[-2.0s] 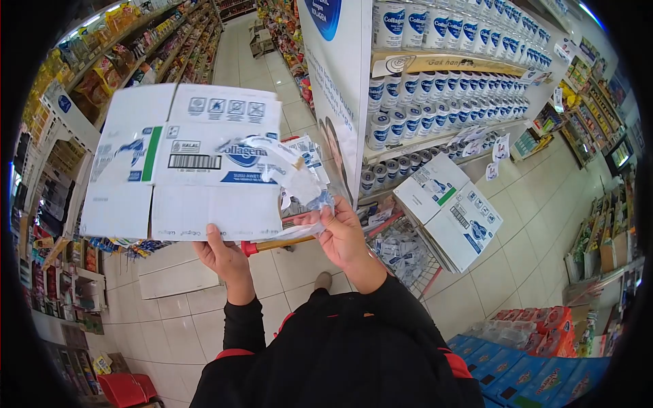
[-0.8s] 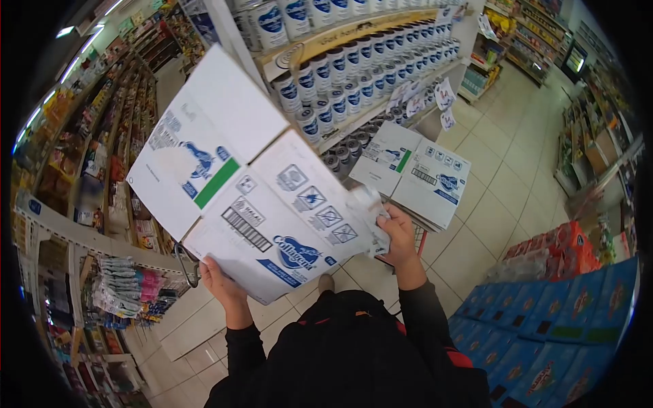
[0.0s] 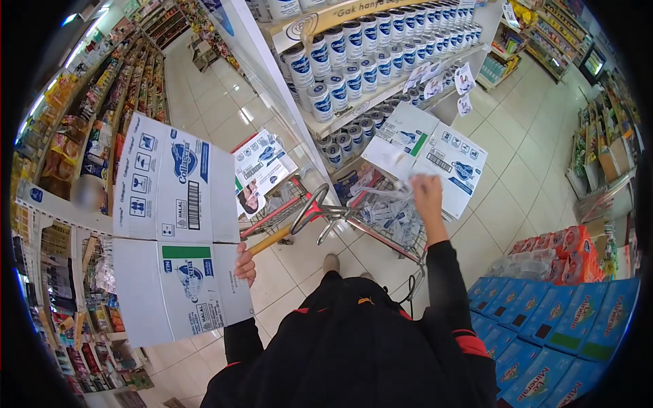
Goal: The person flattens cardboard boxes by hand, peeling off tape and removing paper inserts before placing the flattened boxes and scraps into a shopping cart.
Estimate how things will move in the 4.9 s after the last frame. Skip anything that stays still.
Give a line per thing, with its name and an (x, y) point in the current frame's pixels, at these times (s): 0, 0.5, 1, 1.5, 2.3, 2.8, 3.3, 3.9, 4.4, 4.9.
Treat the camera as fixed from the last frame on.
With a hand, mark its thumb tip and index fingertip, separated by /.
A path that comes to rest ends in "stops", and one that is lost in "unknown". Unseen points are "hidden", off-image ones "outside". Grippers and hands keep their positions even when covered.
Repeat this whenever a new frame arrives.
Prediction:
flattened white Collagena cardboard box: (182, 235) (198, 224) (227, 229) (371, 178) (428, 155) stops
promotional card with a woman's picture: (255, 194) (255, 194) (255, 194) (255, 194) (255, 194) (255, 194) (247, 174) (261, 138) (396, 118) (403, 106)
left hand: (223, 250)/(239, 252) (253, 257)/(269, 276) (273, 265)/(289, 286) (284, 241)/(312, 260) (247, 224)/(256, 221) (255, 194)/(262, 202) (243, 195)/(242, 194) (241, 156)/(236, 143) (364, 145)/(369, 125) (381, 120)/(385, 99)
right hand: (416, 182)/(420, 179) (410, 221)/(415, 217) (394, 196)/(405, 177) (473, 203)/(471, 198) (478, 179)/(476, 183) (481, 227)/(482, 227) (470, 237)/(474, 234) (305, 161)/(307, 143) (394, 140)/(392, 139) (389, 127)/(389, 128)

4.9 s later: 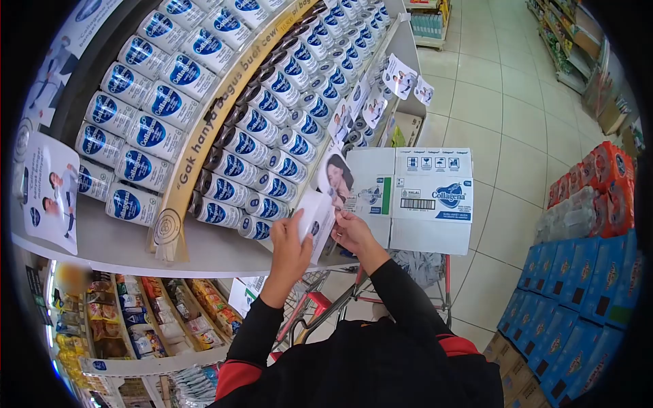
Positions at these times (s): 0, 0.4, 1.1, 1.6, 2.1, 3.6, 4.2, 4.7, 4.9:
promotional card with a woman's picture: (324, 204) (315, 201) (309, 194) (309, 194) (311, 195) (308, 194) (312, 201) stops
left hand: (309, 237)/(300, 213) (295, 227)/(287, 210) (296, 224)/(292, 206) (298, 224)/(295, 204) (301, 225)/(292, 204) (292, 228)/(283, 213) (273, 320)/(274, 319) (269, 311)/(275, 310) (268, 312)/(274, 313)
right hand: (337, 213)/(337, 213) (328, 210)/(326, 208) (340, 236)/(338, 234) (345, 244)/(343, 242) (351, 246)/(349, 243) (352, 258)/(351, 254) (358, 276)/(358, 271) (395, 309)/(396, 303) (398, 316)/(399, 310)

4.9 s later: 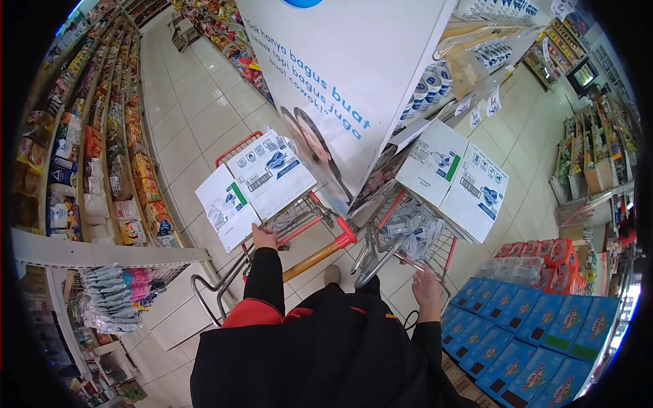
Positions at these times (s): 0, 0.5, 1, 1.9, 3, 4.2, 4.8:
flattened white Collagena cardboard box: (255, 188) (230, 181) (176, 254) outside outside (351, 323) (241, 319)
crumpled wad of printed packing tape: hidden hidden hidden (185, 400) (364, 342) (339, 190) (438, 183)
left hand: (252, 223)/(259, 227) (216, 214)/(214, 214) (143, 323)/(139, 301) outside/(161, 384) (220, 307)/(228, 290) (316, 276)/(328, 274) (128, 289)/(121, 279)
right hand: (427, 270)/(424, 266) (424, 255)/(421, 251) (444, 247)/(441, 241) (404, 378)/(332, 365) (386, 359)/(377, 356) (333, 212)/(337, 179) (443, 207)/(427, 171)

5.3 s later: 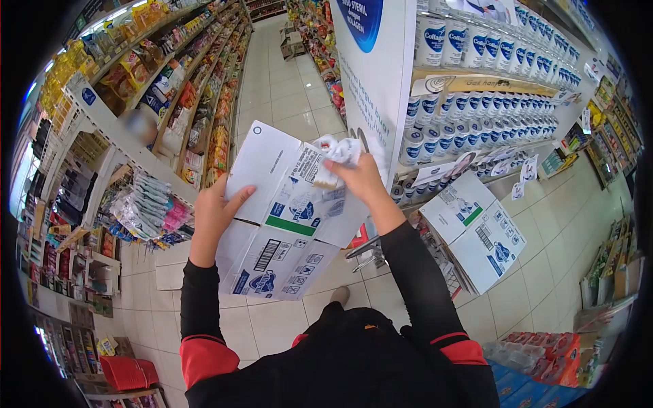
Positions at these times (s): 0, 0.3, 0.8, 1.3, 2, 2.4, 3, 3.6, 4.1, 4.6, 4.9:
flattened white Collagena cardboard box: (286, 219) (280, 215) (231, 208) (207, 175) (460, 184) (507, 241) (475, 226) stops
crumpled wad of printed packing tape: (339, 155) (343, 149) (433, 230) (427, 264) hidden hidden hidden hidden hidden hidden hidden
flattened white Collagena box with loose tape: (335, 193) (335, 193) (335, 193) (335, 193) (335, 193) (335, 193) (335, 193) (335, 193) (325, 154) (319, 160) (297, 144)
left hand: (252, 188)/(234, 184) (240, 179)/(227, 180) (191, 185)/(176, 185) (124, 201)/(124, 190) (395, 243)/(386, 216) (295, 221)/(284, 201) (296, 201)/(290, 192) (305, 205)/(309, 210) (299, 203)/(302, 204) (287, 199)/(288, 200) (258, 212)/(252, 203)
right hand: (327, 166)/(332, 158) (337, 172)/(334, 166) (435, 232)/(436, 225) (435, 274)/(444, 266) (483, 294)/(486, 281) (528, 293)/(527, 290) (504, 261)/(504, 263) (472, 364)/(478, 367) (486, 333)/(494, 332) (488, 311)/(494, 308) (476, 253)/(481, 247)

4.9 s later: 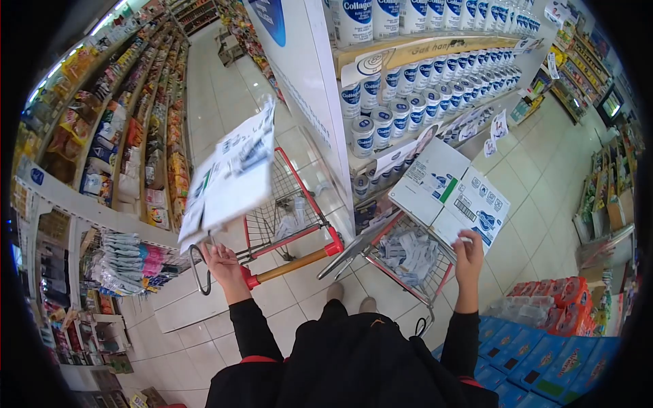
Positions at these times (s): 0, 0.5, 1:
flattened white Collagena box with loose tape: (230, 175) (267, 198) (279, 216)
left hand: (220, 249)/(212, 240) (263, 278)/(243, 267) (277, 240)/(278, 227)
right hand: (459, 241)/(463, 233) (443, 244)/(445, 238) (444, 248)/(446, 244)

